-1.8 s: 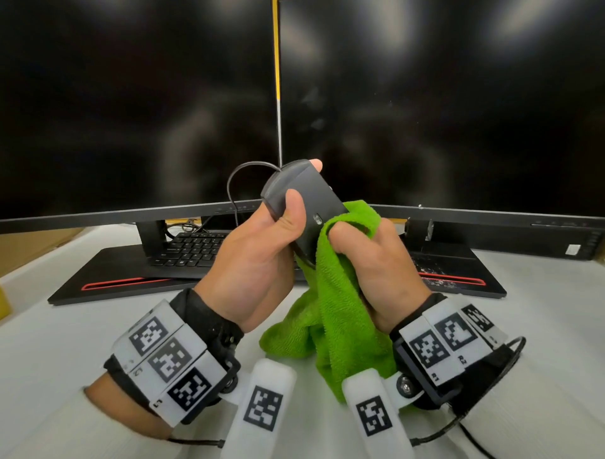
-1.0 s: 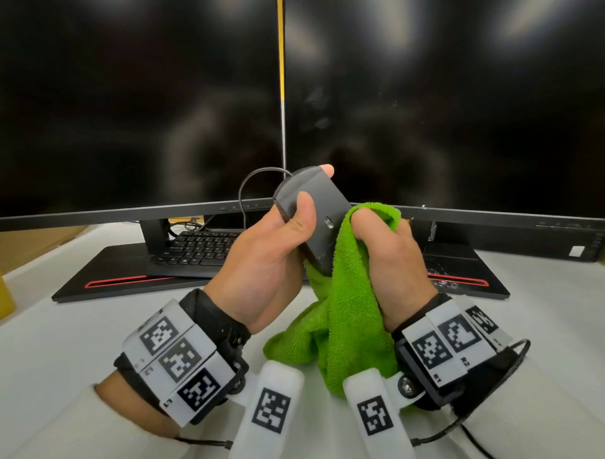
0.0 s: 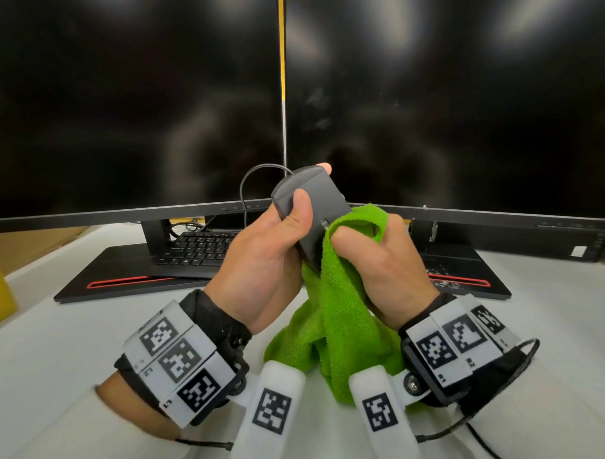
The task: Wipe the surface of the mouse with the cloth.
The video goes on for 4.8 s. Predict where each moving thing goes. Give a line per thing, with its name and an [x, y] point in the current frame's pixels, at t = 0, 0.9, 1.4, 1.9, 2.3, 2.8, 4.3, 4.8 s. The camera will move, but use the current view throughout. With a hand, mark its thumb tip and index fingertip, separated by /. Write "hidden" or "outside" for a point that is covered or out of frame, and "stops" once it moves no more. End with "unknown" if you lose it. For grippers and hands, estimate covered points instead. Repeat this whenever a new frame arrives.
black wired mouse: [316, 213] [310, 238] [310, 240] [311, 240] [302, 232] [284, 230] [356, 254] [360, 265]
green cloth: [340, 310] [343, 318] [344, 320] [345, 320] [342, 318] [343, 295] [331, 291] [336, 288]
left hand: [301, 197]/[331, 177] [305, 201]/[331, 187] [309, 202]/[333, 189] [307, 200]/[331, 191] [292, 198]/[318, 184] [268, 193]/[310, 193] [314, 260]/[312, 269] [316, 227]/[332, 254]
right hand: [331, 239]/[341, 261] [335, 251]/[359, 267] [324, 255]/[355, 271] [338, 252]/[373, 261] [324, 256]/[323, 251] [348, 212]/[336, 222] [376, 198]/[357, 199] [364, 195]/[362, 229]

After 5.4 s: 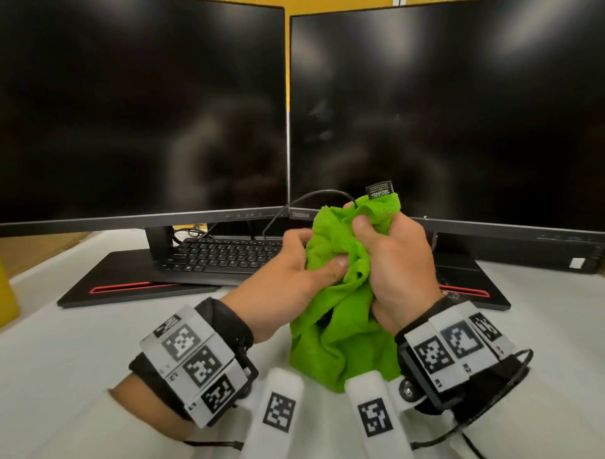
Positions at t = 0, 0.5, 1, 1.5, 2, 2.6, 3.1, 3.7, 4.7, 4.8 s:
black wired mouse: [341, 268] [324, 262] [333, 246] [343, 231] [336, 234] [328, 237] [319, 220] [308, 198] [292, 199] [296, 203]
green cloth: [344, 293] [331, 285] [343, 278] [327, 274] [353, 275] [322, 290] [331, 285] [307, 278] [309, 296] [310, 295]
left hand: [347, 263]/[333, 240] [314, 217]/[307, 269] [360, 285]/[353, 247] [328, 209]/[302, 266] [372, 294]/[358, 265] [298, 203]/[310, 245] [353, 274]/[335, 226] [289, 203]/[298, 241] [281, 189]/[334, 222] [287, 187]/[330, 215]
right hand: [353, 219]/[343, 216] [352, 213]/[330, 217] [359, 208]/[358, 209] [369, 211]/[342, 194] [374, 188]/[356, 209] [351, 213]/[335, 202] [360, 212]/[341, 201] [316, 227]/[299, 207] [304, 263]/[304, 234] [311, 254]/[312, 233]

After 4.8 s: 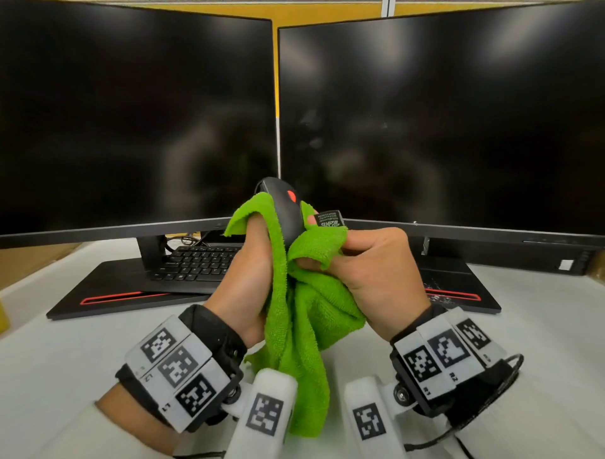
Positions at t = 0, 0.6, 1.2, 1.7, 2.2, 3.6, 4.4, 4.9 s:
black wired mouse: [285, 212] [339, 226] [339, 229] [314, 209] [313, 198] [327, 237] [326, 247] hidden
green cloth: [301, 303] [334, 307] [326, 304] [301, 289] [302, 290] [310, 290] [315, 293] [310, 294]
left hand: [276, 197]/[320, 223] [315, 237]/[350, 248] [329, 236]/[342, 275] [292, 215]/[321, 238] [315, 246]/[317, 207] [307, 282]/[333, 231] [320, 289]/[343, 236] [312, 235]/[329, 260]
right hand: [301, 262]/[302, 241] [365, 188]/[356, 223] [359, 195]/[351, 227] [298, 244]/[312, 210] [301, 274]/[290, 233] [350, 223]/[335, 226] [338, 228]/[330, 239] [322, 236]/[320, 250]

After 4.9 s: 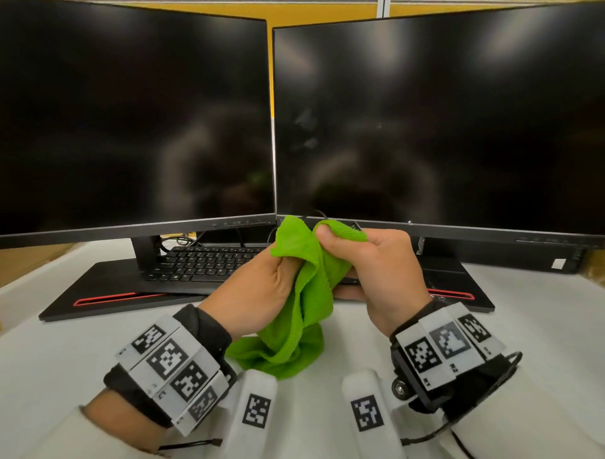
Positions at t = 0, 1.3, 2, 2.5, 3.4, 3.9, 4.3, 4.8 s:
black wired mouse: hidden [319, 215] [328, 225] [333, 231] [328, 226] [318, 219] stops
left hand: [306, 235]/[323, 259] [306, 272]/[305, 230] [314, 286]/[323, 235] [313, 289]/[327, 240] [306, 281]/[317, 244] [317, 277]/[315, 225] [303, 243]/[304, 245] [306, 274]/[309, 233]
right hand: [316, 236]/[314, 250] [325, 250]/[312, 234] [337, 215]/[326, 228] [346, 213]/[335, 231] [323, 277]/[322, 225] [312, 272]/[332, 205] [325, 242]/[333, 210] [320, 240]/[335, 214]

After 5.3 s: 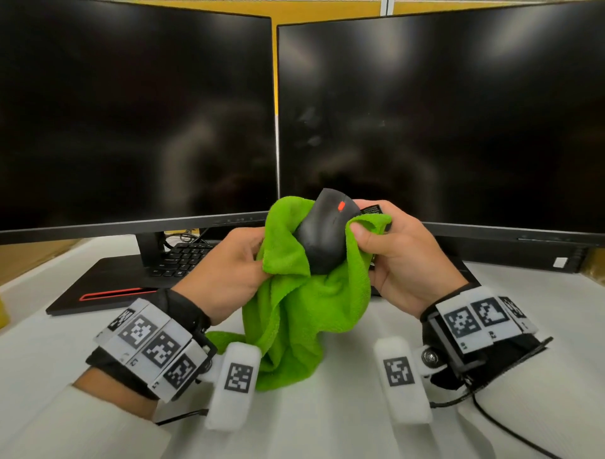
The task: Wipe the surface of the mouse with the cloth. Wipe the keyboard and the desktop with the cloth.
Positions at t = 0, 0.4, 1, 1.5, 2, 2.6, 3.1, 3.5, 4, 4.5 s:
black wired mouse: [327, 232] [321, 229] [324, 233] [298, 251] [276, 241] [249, 253] [244, 254] [253, 261] stops
green cloth: [302, 295] [305, 299] [295, 307] [297, 328] [307, 332] [362, 240] [298, 276] [345, 273] [347, 280] [355, 277]
black keyboard: [185, 262] [185, 262] [185, 262] [185, 262] [185, 262] [185, 262] [265, 263] [281, 271] [283, 270] [275, 272]
left hand: [301, 259]/[312, 250] [309, 262]/[317, 234] [297, 246]/[297, 228] [320, 243]/[320, 251] [303, 247]/[302, 239] [279, 230]/[267, 237] [251, 218]/[250, 238] [261, 224]/[253, 242] [262, 224]/[254, 239] [265, 227]/[262, 241]
right hand: [350, 228]/[343, 207] [338, 239]/[350, 191] [329, 250]/[333, 244] [313, 268]/[325, 254] [292, 315]/[289, 265] [354, 201]/[363, 207] [301, 279]/[291, 264] [344, 263]/[343, 256] [346, 263]/[355, 249] [351, 247]/[348, 249]

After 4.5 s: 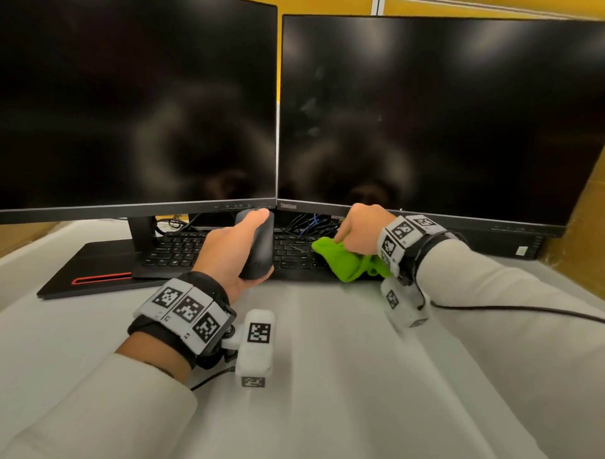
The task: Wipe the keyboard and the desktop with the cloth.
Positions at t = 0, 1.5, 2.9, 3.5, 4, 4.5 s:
black wired mouse: [258, 245] [267, 248] [273, 253] [276, 255] [284, 268] [293, 262]
green cloth: [348, 262] [420, 269] [403, 272] [420, 275] [405, 280] [420, 278]
black keyboard: [278, 256] [307, 260] stops
left hand: [268, 212]/[262, 227] [277, 215]/[273, 230] [287, 225]/[284, 239] [292, 229]/[291, 245] [308, 251]/[300, 259] [315, 254]/[309, 255]
right hand: [345, 234]/[341, 236] [431, 249]/[403, 249] [390, 256]/[382, 251] [428, 264]/[395, 271] [408, 271]/[375, 267] [424, 268]/[396, 246]

